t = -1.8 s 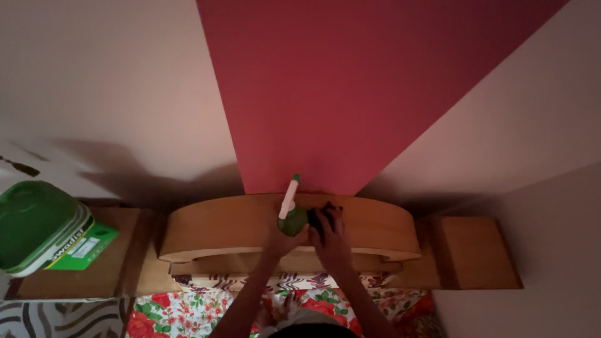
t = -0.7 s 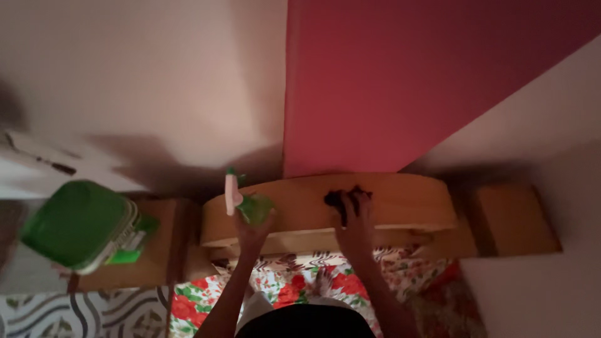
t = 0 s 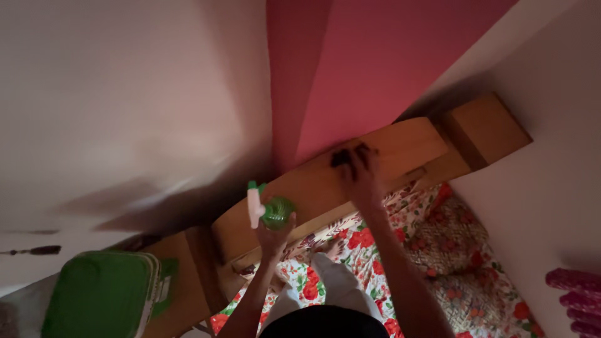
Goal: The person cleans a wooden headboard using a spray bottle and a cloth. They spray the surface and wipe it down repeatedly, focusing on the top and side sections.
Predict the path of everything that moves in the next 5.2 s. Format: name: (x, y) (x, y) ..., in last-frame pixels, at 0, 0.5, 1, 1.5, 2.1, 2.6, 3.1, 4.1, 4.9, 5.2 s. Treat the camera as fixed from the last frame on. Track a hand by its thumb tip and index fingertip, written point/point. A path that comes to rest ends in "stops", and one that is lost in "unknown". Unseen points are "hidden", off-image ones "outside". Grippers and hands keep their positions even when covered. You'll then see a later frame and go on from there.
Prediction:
green spray bottle: (271, 210) (267, 217) (266, 218) (259, 220) stops
dark cleaning cloth: (351, 157) (304, 191) (355, 180) (324, 166) (302, 194) (344, 188) (334, 163) (348, 177) (344, 181) (302, 192)
left hand: (293, 216)/(273, 200) (289, 219)/(266, 203) (288, 223)/(268, 207) (285, 222)/(269, 210) (279, 223)/(261, 211) (280, 223)/(259, 209) (280, 224)/(260, 210) (281, 222)/(266, 212) (281, 224)/(260, 210) (281, 223)/(264, 211)
right hand: (345, 168)/(351, 150) (297, 207)/(294, 190) (346, 191)/(352, 173) (318, 176)/(322, 165) (295, 208)/(296, 196) (336, 196)/(342, 183) (328, 171)/(331, 160) (340, 185)/(346, 172) (335, 191)/(341, 175) (298, 204)/(298, 187)

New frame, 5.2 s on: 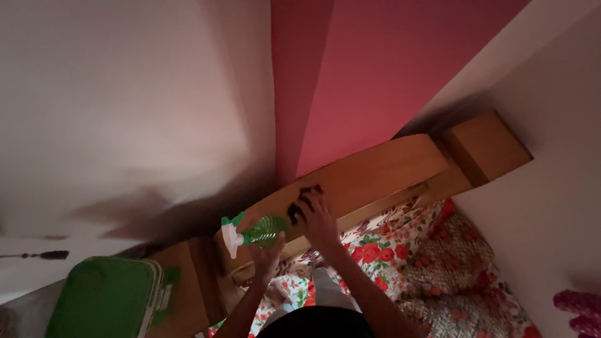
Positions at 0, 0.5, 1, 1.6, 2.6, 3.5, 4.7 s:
dark cleaning cloth: (304, 204) (350, 195) (325, 178) (310, 203) (328, 181) (345, 180) (300, 209)
right hand: (300, 215)/(300, 199) (341, 203)/(347, 189) (319, 186)/(324, 171) (302, 212)/(304, 198) (322, 188)/(325, 175) (337, 185)/(342, 176) (296, 224)/(295, 211)

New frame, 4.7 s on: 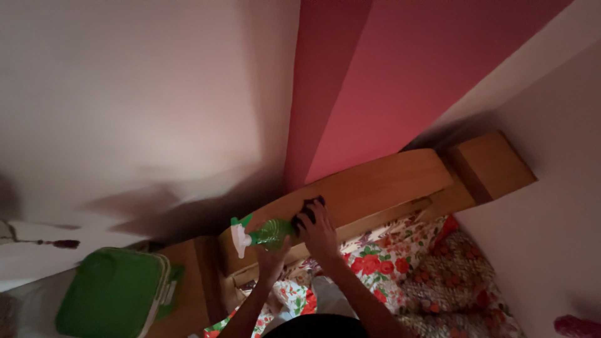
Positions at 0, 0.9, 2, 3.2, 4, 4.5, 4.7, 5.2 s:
dark cleaning cloth: (307, 213) (315, 198) (360, 192) (310, 201) (314, 198) (328, 220) (307, 212) (357, 202)
left hand: (288, 237)/(276, 228) (288, 238)/(276, 229) (289, 236)/(266, 223) (289, 235)/(276, 227) (289, 237)/(277, 228) (288, 236)/(265, 222) stops
right hand: (302, 227)/(302, 214) (307, 207)/(311, 195) (351, 195)/(361, 186) (303, 210)/(308, 198) (306, 205)/(314, 192) (318, 225)/(325, 213) (300, 216)/(306, 200) (350, 205)/(362, 197)

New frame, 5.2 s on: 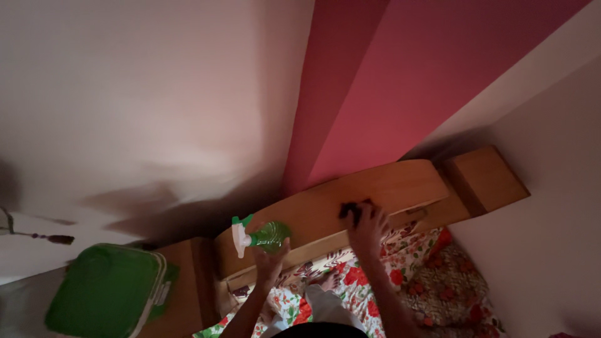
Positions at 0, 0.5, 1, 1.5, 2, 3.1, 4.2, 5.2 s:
green spray bottle: (266, 237) (266, 233) (302, 220) (356, 205) (374, 200) (371, 194) (388, 189) (388, 188)
dark cleaning cloth: (356, 210) (331, 216) (349, 208) (391, 195) (399, 192) (405, 197) (436, 174) (435, 182)
left hand: (287, 242)/(265, 227) (287, 237)/(273, 230) (320, 229)/(309, 218) (373, 218)/(359, 198) (388, 206)/(377, 191) (388, 199)/(378, 193) (401, 185)/(383, 182) (398, 183)/(382, 184)
right hand: (349, 213)/(361, 205) (321, 220)/(331, 209) (345, 206)/(355, 201) (387, 195)/(394, 189) (395, 196)/(401, 186) (403, 207)/(406, 192) (437, 180)/(434, 169) (438, 192)/(430, 179)

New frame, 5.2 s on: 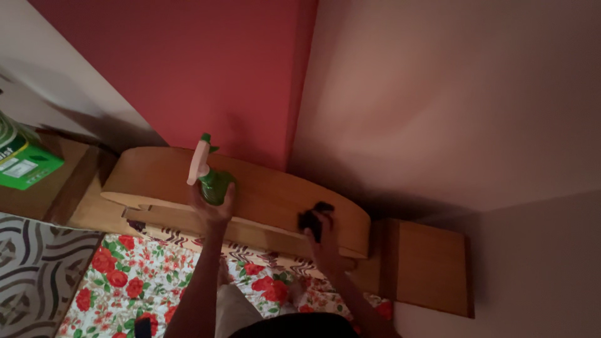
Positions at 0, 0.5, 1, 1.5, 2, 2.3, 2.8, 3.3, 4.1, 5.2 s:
dark cleaning cloth: (315, 219) (307, 198) (284, 213) (296, 208) (275, 194) (314, 207) (278, 193) (297, 212) (304, 215) (274, 201)
right hand: (308, 230)/(314, 215) (304, 206)/(310, 191) (282, 227)/(283, 209) (289, 218)/(297, 202) (271, 205)/(278, 188) (306, 211)/(319, 198) (272, 204)/(281, 187) (285, 218)/(302, 207) (295, 222)/(308, 211) (270, 208)/(278, 189)

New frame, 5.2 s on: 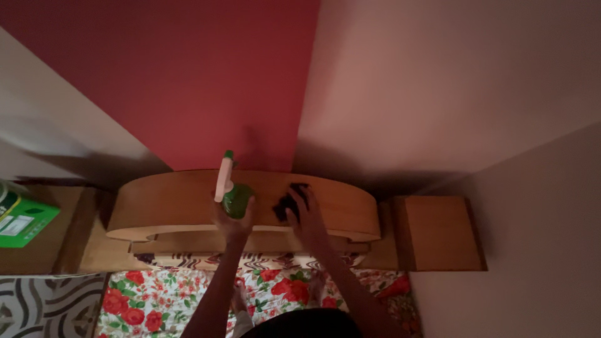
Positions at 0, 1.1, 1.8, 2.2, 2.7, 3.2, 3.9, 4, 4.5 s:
dark cleaning cloth: (291, 202) (320, 197) (319, 200) (287, 208) (324, 208) (306, 193) (296, 196) (307, 194) (296, 205)
right hand: (288, 209)/(293, 189) (317, 203)/(319, 189) (311, 198)/(322, 182) (282, 215)/(289, 195) (324, 209)/(328, 194) (303, 191)/(305, 179) (289, 202)/(296, 182) (300, 194)/(309, 179) (286, 213)/(297, 194)

